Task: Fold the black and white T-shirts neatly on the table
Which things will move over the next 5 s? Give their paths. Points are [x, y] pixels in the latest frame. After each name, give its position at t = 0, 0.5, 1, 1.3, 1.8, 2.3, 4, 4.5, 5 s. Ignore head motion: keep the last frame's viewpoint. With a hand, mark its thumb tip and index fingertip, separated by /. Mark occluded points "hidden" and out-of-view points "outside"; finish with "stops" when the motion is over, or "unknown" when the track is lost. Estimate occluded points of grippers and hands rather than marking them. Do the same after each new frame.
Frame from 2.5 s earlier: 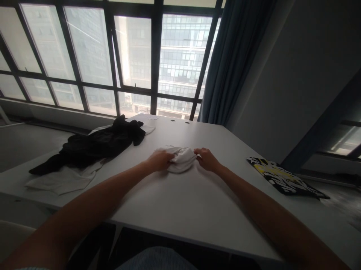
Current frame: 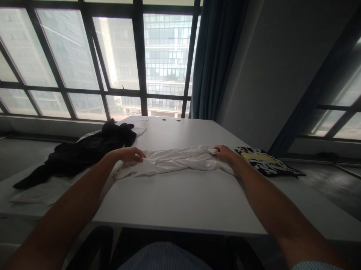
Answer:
white T-shirt: [176, 160] [177, 157] [177, 157] [177, 155] [176, 153] [177, 153] [182, 159] stops
left hand: [145, 164]/[142, 162] [130, 147]/[130, 149] [133, 136]/[132, 138] [150, 156]/[146, 153] [147, 152]/[146, 148] [147, 154]/[144, 154] [147, 155]/[144, 154] [143, 154]/[142, 153] [142, 149]/[139, 149]

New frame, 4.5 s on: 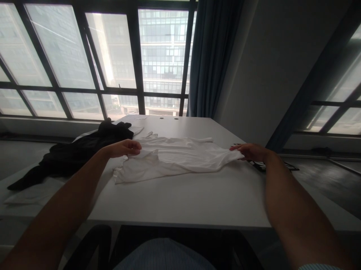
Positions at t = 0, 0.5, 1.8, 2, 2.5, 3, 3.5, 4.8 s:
left hand: [140, 153]/[139, 152] [140, 148]/[137, 148] [136, 142]/[134, 142] [136, 149]/[132, 150] [142, 160]/[142, 153] [140, 146]/[138, 144] [145, 149]/[143, 150] [143, 149]/[144, 145]
right hand: [238, 152]/[229, 150] [226, 149]/[236, 156] [225, 151]/[225, 151] [223, 150]/[224, 150] [219, 153]/[224, 154] [221, 147]/[223, 147] [200, 153]/[200, 152] [203, 146]/[202, 148]

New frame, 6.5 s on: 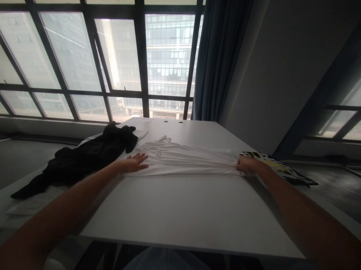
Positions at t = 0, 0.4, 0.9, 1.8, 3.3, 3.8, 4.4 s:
left hand: [148, 166]/[148, 156] [143, 165]/[144, 154] [142, 170]/[142, 158] [145, 169]/[145, 158] [133, 176]/[137, 158] [133, 176]/[137, 158] [139, 172]/[141, 155]
right hand: [235, 168]/[238, 169] [232, 165]/[231, 164] [237, 166]/[236, 164] [232, 163]/[236, 165] [243, 171]/[238, 164] [245, 158]/[240, 153] [246, 172]/[241, 165]

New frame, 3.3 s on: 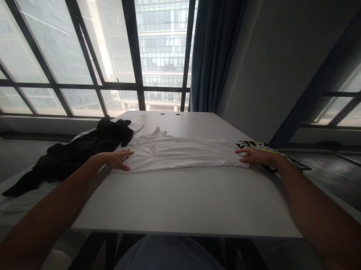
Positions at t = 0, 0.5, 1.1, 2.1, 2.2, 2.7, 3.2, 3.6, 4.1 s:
left hand: [129, 170]/[133, 152] [129, 170]/[133, 152] [135, 166]/[138, 149] [153, 167]/[150, 169] [153, 168]/[150, 170] [155, 163]/[160, 156] [148, 163]/[151, 153] [142, 159]/[142, 149] [149, 158]/[151, 152]
right hand: [239, 161]/[234, 154] [241, 147]/[236, 143] [243, 161]/[237, 154] [214, 152]/[213, 148] [211, 155]/[209, 150] [195, 162]/[190, 155] [215, 157]/[214, 151] [224, 154]/[224, 149] [208, 159]/[205, 152]

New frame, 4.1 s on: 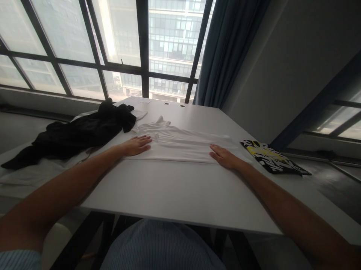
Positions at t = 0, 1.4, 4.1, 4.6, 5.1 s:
left hand: [151, 147]/[153, 140] [159, 139]/[158, 136] [147, 132]/[142, 131] [138, 142]/[135, 139] [141, 146]/[139, 140]
right hand: [210, 153]/[208, 147] [200, 151]/[197, 145] [229, 144]/[225, 142] [232, 145]/[228, 143] [236, 146]/[232, 147]

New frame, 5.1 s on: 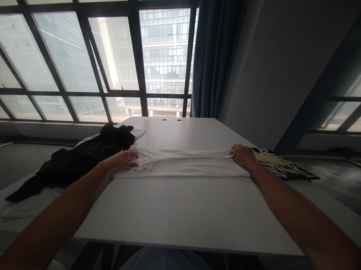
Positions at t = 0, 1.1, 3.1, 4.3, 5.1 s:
left hand: [139, 164]/[137, 159] [154, 164]/[148, 167] [119, 170]/[118, 166] [141, 166]/[138, 168] [140, 160]/[140, 153]
right hand: [235, 155]/[231, 156] [235, 152]/[234, 153] [245, 174]/[248, 172] [237, 156]/[235, 157] [215, 161]/[214, 156]

